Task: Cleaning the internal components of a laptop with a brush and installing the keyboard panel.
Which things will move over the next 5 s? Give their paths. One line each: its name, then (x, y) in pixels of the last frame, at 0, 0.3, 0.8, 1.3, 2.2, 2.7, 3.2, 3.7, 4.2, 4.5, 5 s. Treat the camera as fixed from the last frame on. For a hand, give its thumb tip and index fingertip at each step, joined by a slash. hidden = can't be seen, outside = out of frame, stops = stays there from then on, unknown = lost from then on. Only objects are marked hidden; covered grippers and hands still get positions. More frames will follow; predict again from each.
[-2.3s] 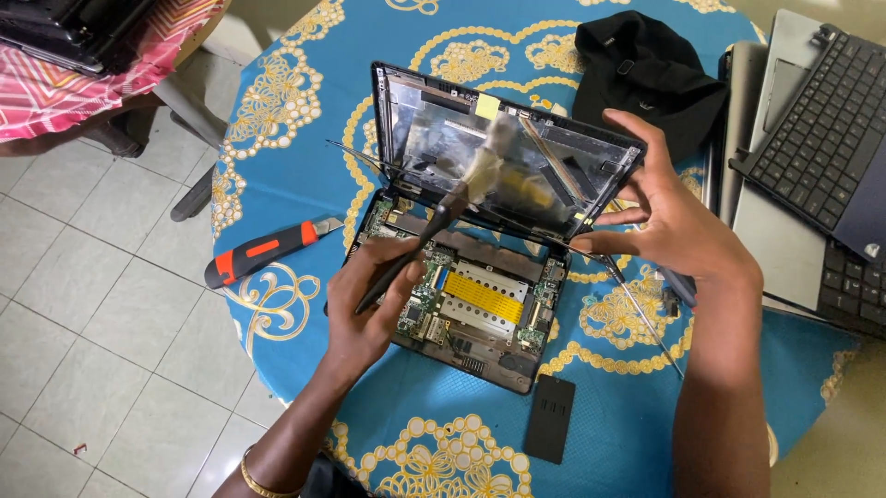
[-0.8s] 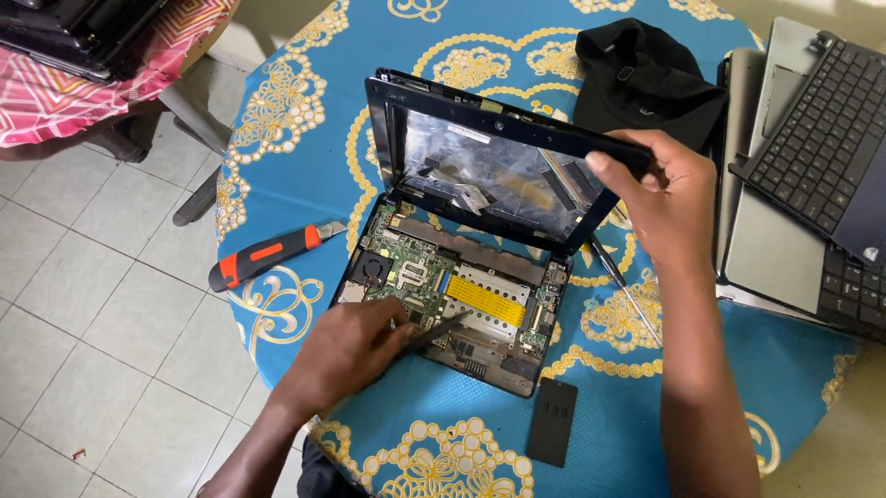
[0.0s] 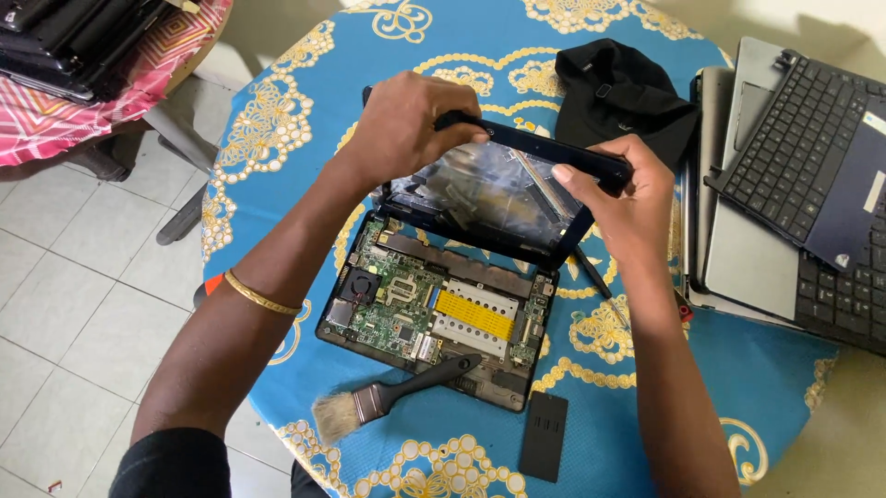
small open laptop with exposed motherboard: (464, 252) (461, 246) (458, 240) (458, 245) (452, 256) (453, 257) (457, 249) (465, 248) (454, 271) stops
left hand: (494, 131)/(479, 126) (495, 128)/(477, 127) (477, 122)/(461, 126) (473, 123)/(463, 124) (397, 115)/(389, 103) (385, 101)/(364, 129) (399, 94)/(391, 118) (395, 127)/(376, 148) (371, 181)/(373, 181) (369, 178)/(370, 179) (360, 166)/(366, 159)
right hand: (561, 169)/(584, 163) (547, 148)/(559, 138) (547, 147)/(557, 142) (505, 151)/(515, 123) (575, 167)/(583, 149) (595, 162)/(631, 207) (586, 143)/(610, 181) (558, 156)/(570, 138) (547, 201)/(543, 185) (555, 200)/(559, 179) (559, 150)/(561, 145)

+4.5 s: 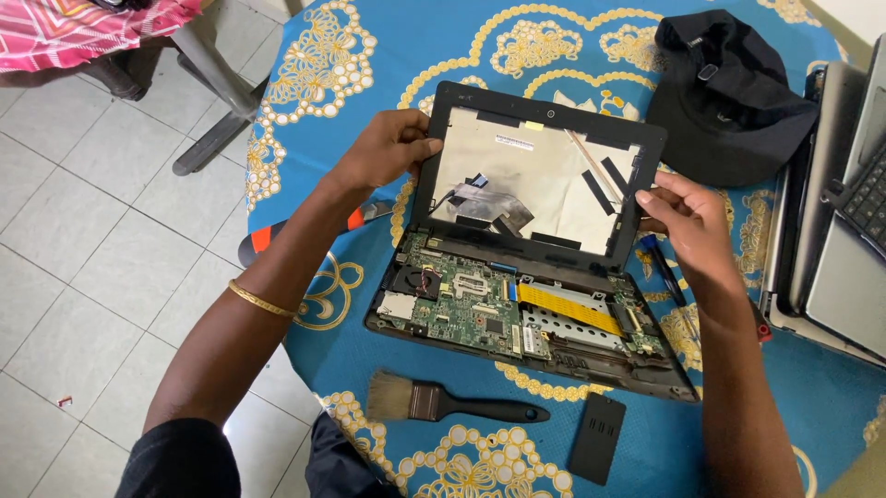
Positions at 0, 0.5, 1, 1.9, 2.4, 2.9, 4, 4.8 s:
left hand: (439, 143)/(438, 145) (441, 131)/(443, 122) (515, 91)/(511, 91) (503, 109)/(490, 112) (466, 109)/(481, 104) (431, 114)/(440, 128) (508, 126)/(486, 124) (527, 117)/(511, 114)
right hand: (645, 196)/(648, 172) (659, 140)/(660, 134) (639, 139)/(642, 116) (579, 135)/(584, 116) (559, 118)/(555, 111) (510, 126)/(500, 102) (582, 142)/(583, 121) (550, 123)/(553, 112)

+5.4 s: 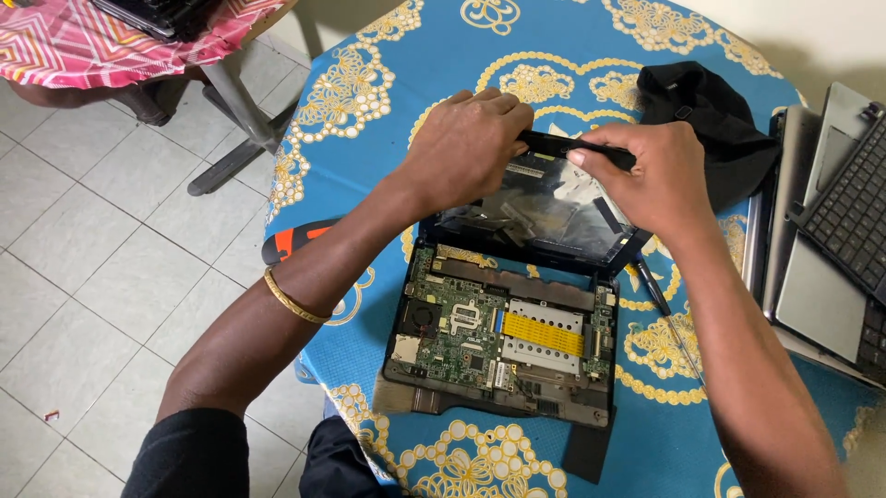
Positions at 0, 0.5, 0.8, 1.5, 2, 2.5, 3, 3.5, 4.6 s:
small open laptop with exposed motherboard: (515, 267) (516, 271) (515, 268) (513, 268) (519, 265) (531, 268) (534, 264) (533, 262) (522, 261)
left hand: (526, 148)/(515, 135) (528, 139)/(513, 146) (499, 143)/(493, 138) (504, 135)/(494, 138) (587, 155)/(568, 153) (620, 157)/(608, 156) (659, 159)/(638, 169) (518, 130)/(520, 125) (536, 124)/(519, 133)
right hand: (573, 155)/(579, 138) (572, 155)/(581, 141) (574, 163)/(576, 138) (527, 143)/(526, 127) (653, 176)/(651, 154) (663, 179)/(677, 155) (702, 186)/(701, 167) (670, 221)/(669, 206) (611, 154)/(622, 146)

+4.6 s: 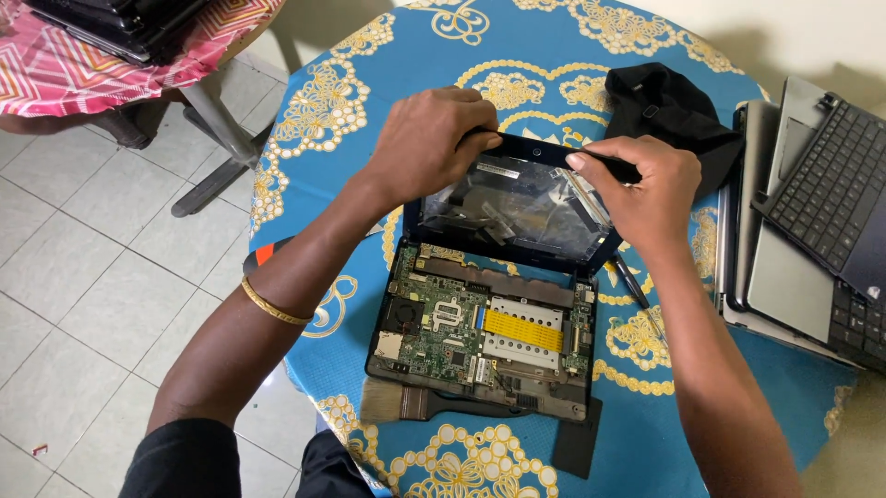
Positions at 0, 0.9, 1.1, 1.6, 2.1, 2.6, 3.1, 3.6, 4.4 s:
left hand: (501, 131)/(486, 141) (433, 153)/(419, 155) (424, 208)/(428, 191) (420, 204)/(425, 200) (409, 215)/(419, 208) (418, 210)/(409, 162) (413, 197)/(414, 163) (420, 196)/(423, 180) (422, 193)/(425, 180)
right hand: (575, 156)/(584, 148) (639, 204)/(646, 203) (610, 249)/(612, 233) (607, 261)/(607, 241) (599, 260)/(597, 251) (606, 246)/(603, 237) (604, 244)/(604, 230) (630, 241)/(628, 229) (604, 257)/(615, 240)

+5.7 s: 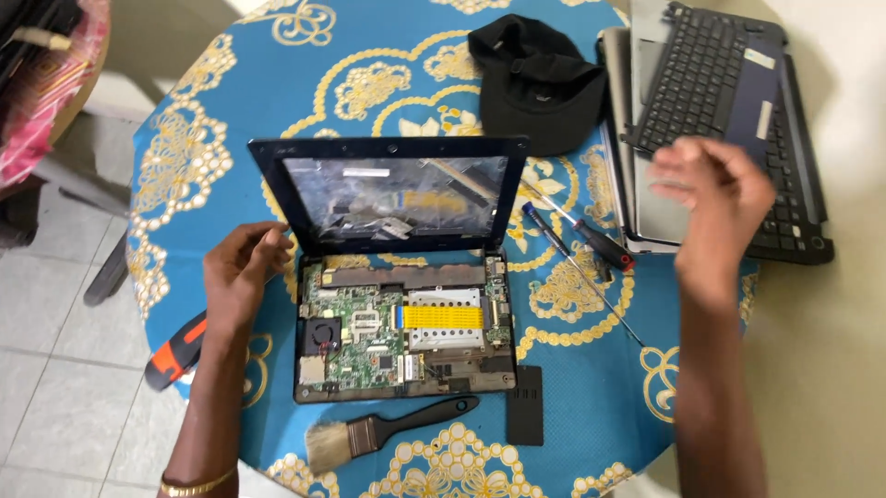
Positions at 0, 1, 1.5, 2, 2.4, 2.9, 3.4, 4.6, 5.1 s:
keyboard panel with blue palm rest: (710, 94) (698, 107) (728, 123) (646, 298) (589, 326) (428, 356) (397, 337) (408, 335) (408, 333)
left hand: (274, 237)/(284, 228) (276, 238)/(288, 233) (277, 238)/(289, 235) (273, 235)/(286, 235) (265, 233)/(281, 236) (255, 298)/(269, 291) (273, 321)/(277, 289) (277, 344)/(291, 322) (278, 343)/(291, 321)
right hand: (683, 148)/(680, 141) (716, 126)/(780, 126) (772, 130)/(789, 117) (643, 367)/(665, 340) (589, 393)/(584, 384) (429, 421)/(453, 395) (430, 401)/(421, 410) (444, 404)/(438, 409) (442, 392)/(438, 404)

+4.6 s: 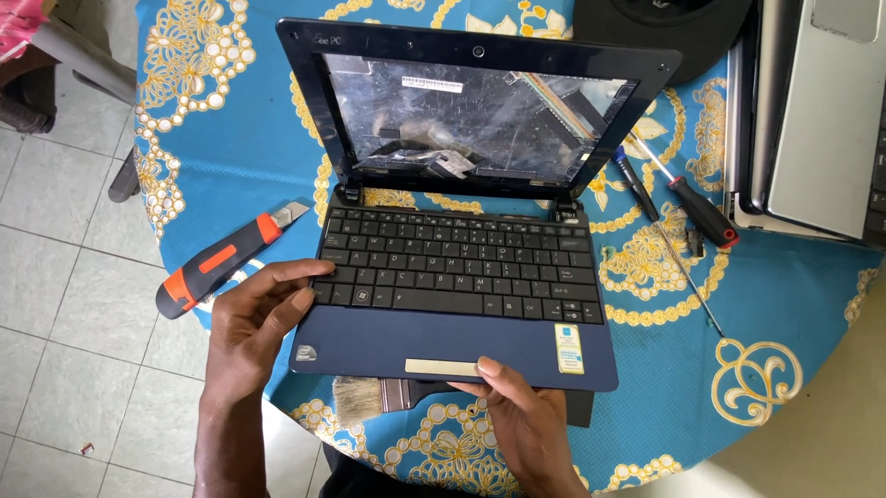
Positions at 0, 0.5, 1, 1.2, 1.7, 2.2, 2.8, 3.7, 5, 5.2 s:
keyboard panel with blue palm rest: (454, 295) (455, 292) (455, 287) (457, 287) (451, 295) (447, 293) (446, 289) (455, 291) (471, 201) (468, 168)
left hand: (308, 294)/(324, 268) (308, 292)/(324, 267) (290, 299)/(318, 269) (296, 315)/(321, 280) (291, 316)/(311, 294) (289, 294)/(312, 280) (328, 389)/(325, 307) (340, 367)/(377, 335) (373, 206)/(371, 179) (375, 156)/(372, 145)
right hand: (488, 377)/(482, 383) (487, 364)/(483, 377) (497, 359)/(488, 358) (499, 361)/(485, 359) (481, 391)/(479, 376) (481, 368)/(481, 375) (493, 370)/(479, 360) (593, 353)/(587, 292) (660, 189)/(586, 205) (664, 140)/(624, 188)

